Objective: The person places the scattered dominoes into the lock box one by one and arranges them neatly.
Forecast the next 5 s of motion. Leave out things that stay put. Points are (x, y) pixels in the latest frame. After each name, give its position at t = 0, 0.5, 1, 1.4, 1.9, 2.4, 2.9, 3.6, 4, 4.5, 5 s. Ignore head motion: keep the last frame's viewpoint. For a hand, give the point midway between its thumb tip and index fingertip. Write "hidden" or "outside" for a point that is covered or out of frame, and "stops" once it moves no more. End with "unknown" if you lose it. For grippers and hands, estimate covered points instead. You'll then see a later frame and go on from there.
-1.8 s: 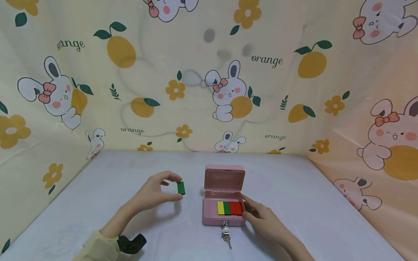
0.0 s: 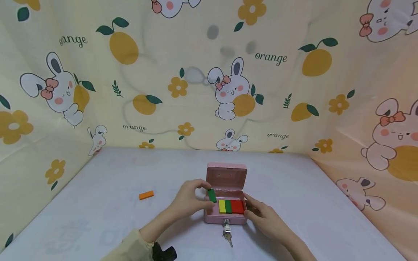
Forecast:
green domino: (212, 196) (217, 200) (217, 203) (216, 205) stops
left hand: (217, 197) (221, 201) (222, 204) (221, 206) (222, 206) (222, 206) (223, 204) (164, 186) (154, 193) (155, 197) (154, 198)

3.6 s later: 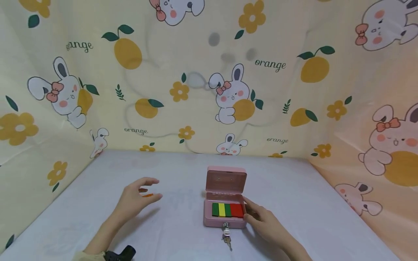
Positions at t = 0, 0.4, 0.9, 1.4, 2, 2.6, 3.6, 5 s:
orange domino: (148, 196) (148, 196) (149, 199) (151, 200) (152, 200) (153, 199) (165, 196) (213, 203)
left hand: (165, 188) (155, 195) (155, 200) (154, 200) (155, 201) (158, 198) (170, 195) (219, 202)

